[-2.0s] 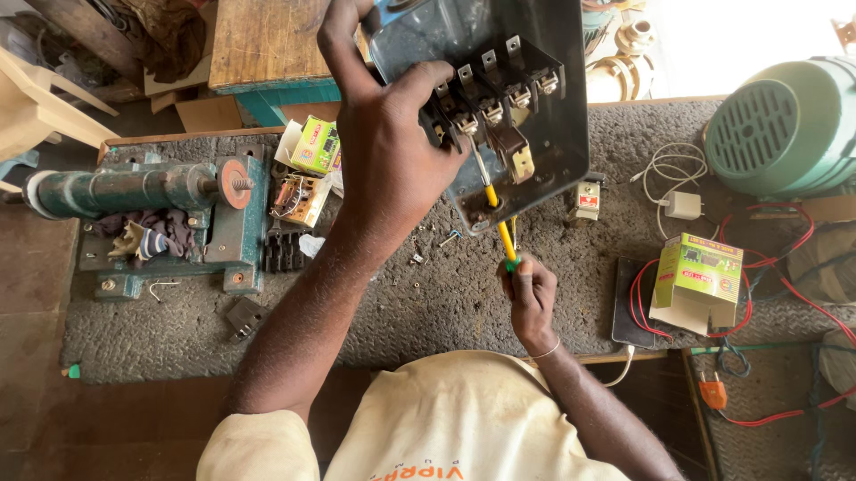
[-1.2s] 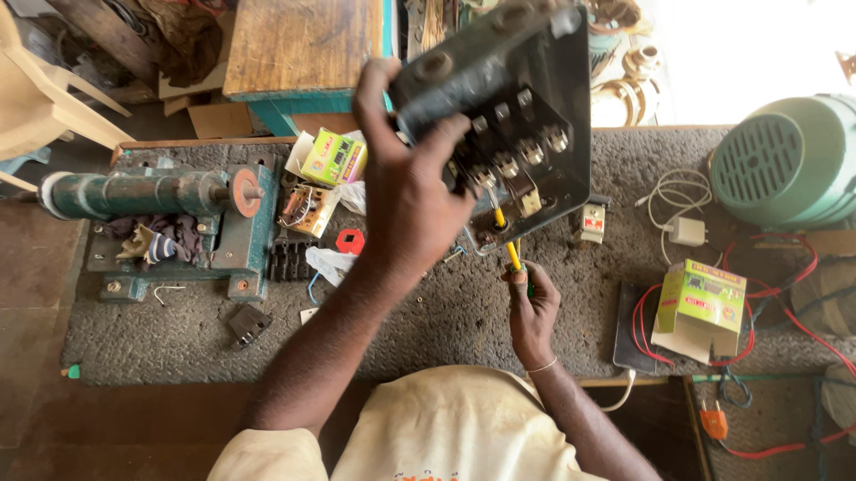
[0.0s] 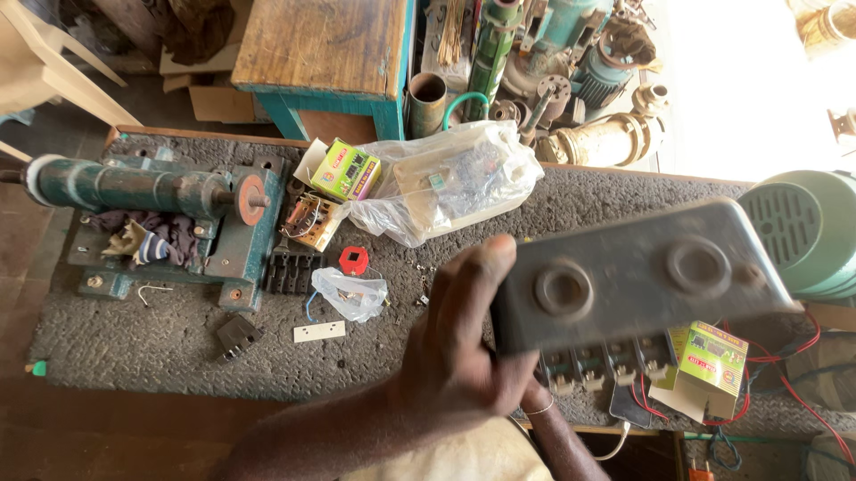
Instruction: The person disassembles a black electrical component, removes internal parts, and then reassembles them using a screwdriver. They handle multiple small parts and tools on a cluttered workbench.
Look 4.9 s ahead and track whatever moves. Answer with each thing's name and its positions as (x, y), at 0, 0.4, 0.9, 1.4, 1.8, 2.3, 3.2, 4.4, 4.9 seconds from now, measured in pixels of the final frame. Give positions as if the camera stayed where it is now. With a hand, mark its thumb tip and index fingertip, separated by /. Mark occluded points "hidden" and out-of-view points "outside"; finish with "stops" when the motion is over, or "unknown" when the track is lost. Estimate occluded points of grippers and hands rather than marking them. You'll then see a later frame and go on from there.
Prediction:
black metal enclosure box: (635, 287) (641, 318) (626, 302) (618, 299) (538, 221) (518, 281) (515, 292) (520, 291) (527, 300)
long yellow screwdriver with green handle: hidden hidden hidden hidden (541, 344) (558, 377) (639, 345) (629, 283) (619, 309)
black terminal block with metal contacts: (605, 365) hidden hidden hidden (545, 282) (507, 270) (489, 269) (416, 272) (415, 251)
cream insulating strip with holes: hidden hidden hidden hidden hidden hidden (497, 284) (444, 275) (448, 266)
left hand: (529, 328)/(499, 250) (534, 359)/(511, 291) (516, 334)/(474, 264) (514, 334)/(479, 263) (486, 279)/(491, 239) (494, 290)/(485, 267) (483, 294)/(472, 260) (434, 279)/(418, 274) (515, 258)/(513, 259)
right hand: (500, 352)/(505, 333) (513, 371)/(515, 353) (520, 363)/(524, 348) (516, 357)/(520, 345) (528, 358)/(532, 348) (571, 414)/(583, 392) (641, 400)/(645, 389) (574, 325)/(578, 321) (565, 334)/(571, 335)

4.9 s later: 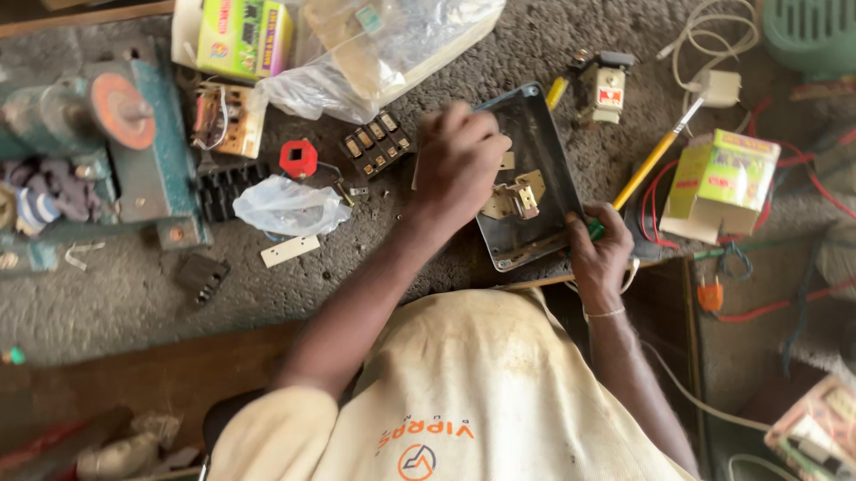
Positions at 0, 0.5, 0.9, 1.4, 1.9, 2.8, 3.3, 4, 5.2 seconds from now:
black metal enclosure box: (524, 179) (517, 182) (498, 182) (502, 184) (502, 184) (499, 184) (497, 179) (513, 174) (394, 203)
long yellow screwdriver with green handle: (642, 172) (631, 173) (625, 155) (624, 156) (624, 155) (645, 148) (735, 167) (800, 178) (609, 193)
cream insulating strip with holes: (506, 160) (481, 133) (397, 202) stops
brass mounting bracket: (518, 198) (518, 198) (518, 198) (518, 198) (518, 198) (518, 198) (518, 198) (518, 198) (415, 237)
left hand: (504, 141)/(501, 143) (472, 132)/(467, 135) (475, 191)/(478, 187) (474, 185)/(479, 185) (482, 219)/(488, 199) (462, 219)/(443, 183) (449, 191)/(435, 134) (465, 184)/(444, 131) (327, 243)/(279, 168)
right hand: (573, 214)/(581, 213) (564, 219)/(569, 219) (552, 228)/(570, 211) (560, 225)/(574, 210) (564, 220)/(575, 209) (572, 214)/(583, 198) (793, 215)/(816, 197) outside (568, 150)/(564, 149)

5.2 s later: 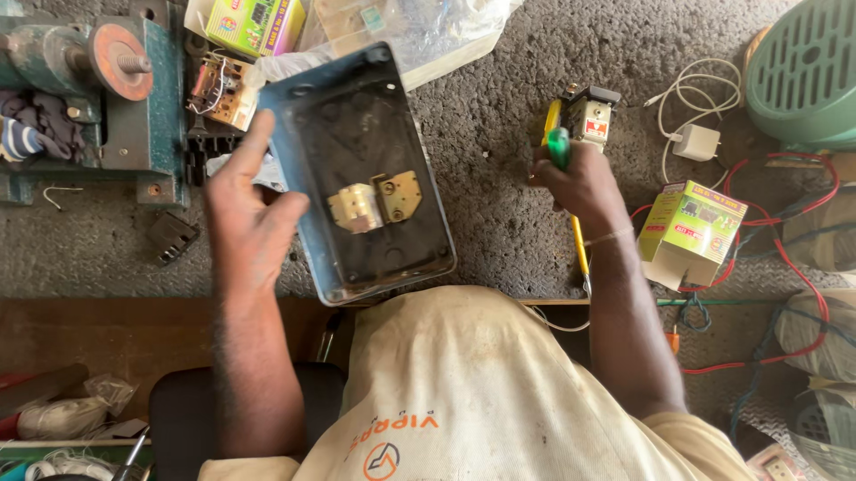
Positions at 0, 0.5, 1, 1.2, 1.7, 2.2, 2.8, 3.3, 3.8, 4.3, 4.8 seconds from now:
black metal enclosure box: (364, 174) (408, 171) (486, 185) (488, 178) (495, 184) stops
long yellow screwdriver with green handle: (572, 214) (496, 177) (687, 209) (652, 202) (533, 166) (523, 174) (525, 178) (529, 176) (477, 190) (506, 180) (525, 181)
brass mounting bracket: (374, 203) (412, 199) (495, 206) stops
left hand: (293, 199)/(261, 119) (346, 181)/(328, 105) (442, 171)/(430, 114) (448, 176)/(449, 138) (495, 193)/(499, 177) (493, 194)/(498, 180) (494, 195)/(502, 182) (494, 194)/(503, 183) (493, 194)/(502, 189) (505, 188)/(510, 184) (514, 206)/(518, 196)
right hand: (540, 167)/(538, 166) (498, 186)/(502, 187) outside/(785, 174) (846, 254)/(725, 206) (601, 163)/(533, 161) (581, 178)/(523, 165) (578, 190)/(530, 168) (578, 187)/(533, 166) (545, 167)/(527, 161) (520, 163)/(501, 183) (565, 165)/(515, 188)

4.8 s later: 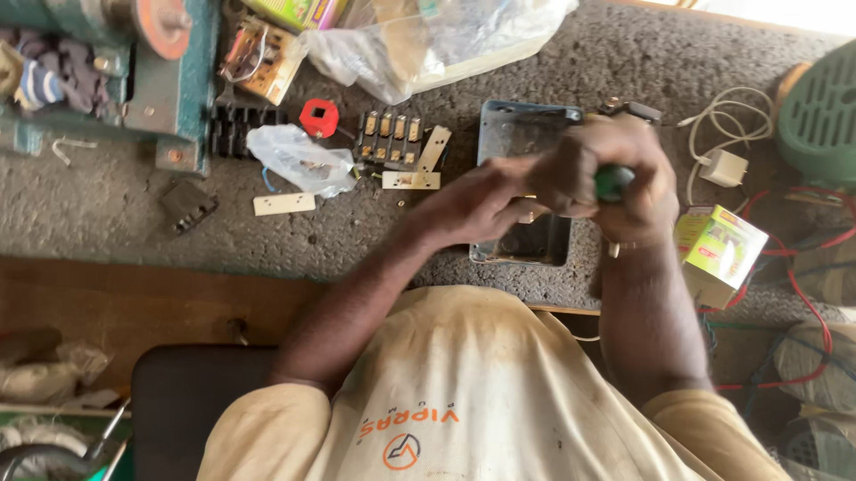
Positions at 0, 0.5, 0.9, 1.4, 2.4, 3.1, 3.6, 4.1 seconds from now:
long yellow screwdriver with green handle: (605, 184) (616, 201) (572, 190) (592, 213) (640, 219) (684, 224) (675, 220) (689, 232)
left hand: (554, 210)/(559, 201) (553, 208)/(547, 189) (556, 187)/(528, 182) (558, 224)/(555, 197) (559, 205)/(569, 202) (588, 213)/(602, 212) (571, 209)/(594, 212) (574, 218)/(573, 225)
right hand: (663, 172)/(584, 191) (588, 200)/(584, 182) (563, 228)/(571, 174) (608, 263)/(584, 181) (632, 217)/(623, 206) (764, 244)/(682, 209) (723, 241)/(658, 205) (727, 268)/(667, 252)

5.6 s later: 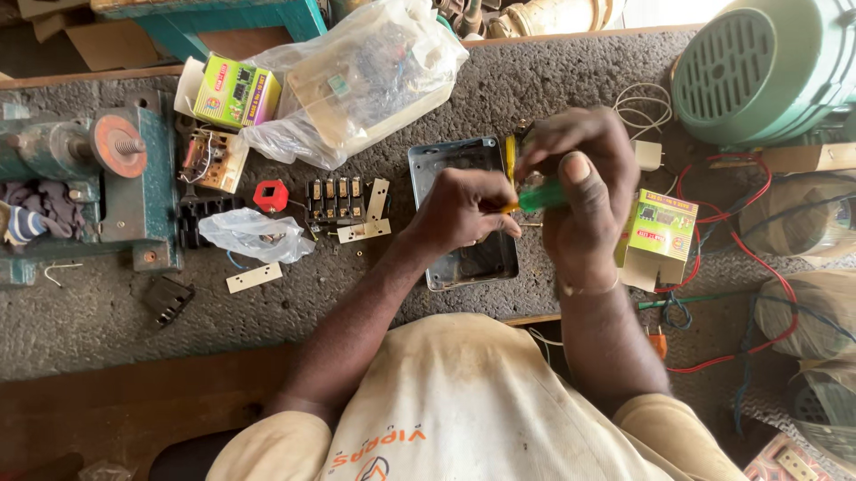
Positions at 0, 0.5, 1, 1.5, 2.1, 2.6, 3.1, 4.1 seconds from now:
long yellow screwdriver with green handle: (535, 199) (550, 203) (542, 225) (545, 226) (537, 224) (557, 208) (505, 219) (513, 223)
left hand: (521, 231)/(509, 210) (524, 219)/(529, 216) (535, 252)/(527, 224) (529, 255)/(520, 236) (516, 247)/(518, 242) (501, 232)/(514, 232) (520, 237)/(478, 217) (502, 230)/(495, 223)
right hand: (580, 168)/(562, 158) (605, 187)/(546, 208) (599, 208)/(567, 208) (569, 221)/(548, 218) (569, 213)/(533, 206) (619, 189)/(566, 232) (465, 248)/(523, 197) (483, 248)/(479, 220)

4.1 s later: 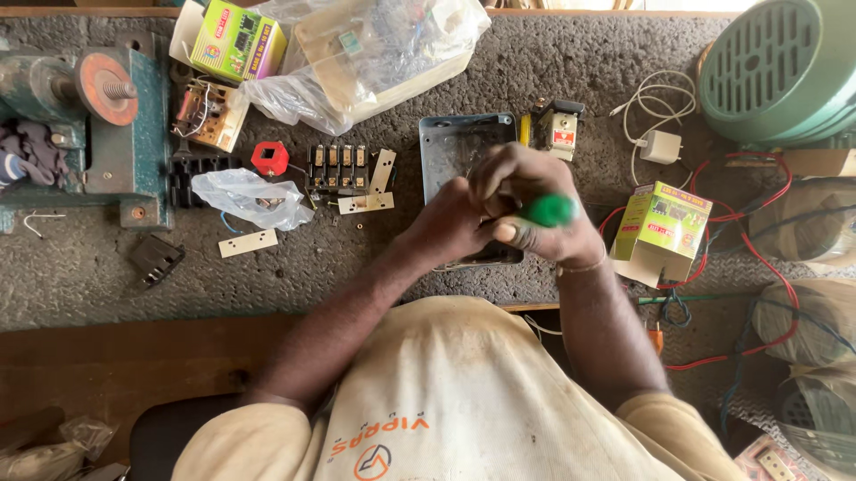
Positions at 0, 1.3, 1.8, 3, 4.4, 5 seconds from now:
long yellow screwdriver with green handle: (538, 212) (536, 184) (534, 182) (685, 142) (634, 187) (675, 201)
left hand: (515, 218)/(508, 210) (509, 213)/(521, 204) (516, 214)/(518, 205) (484, 221)/(480, 188) (500, 246)/(487, 221) (490, 208)/(490, 179)
right hand: (506, 237)/(499, 206) (517, 207)/(520, 174) (511, 200)/(513, 183) (645, 151)/(665, 131) (589, 189)/(607, 173) (620, 201)/(648, 189)

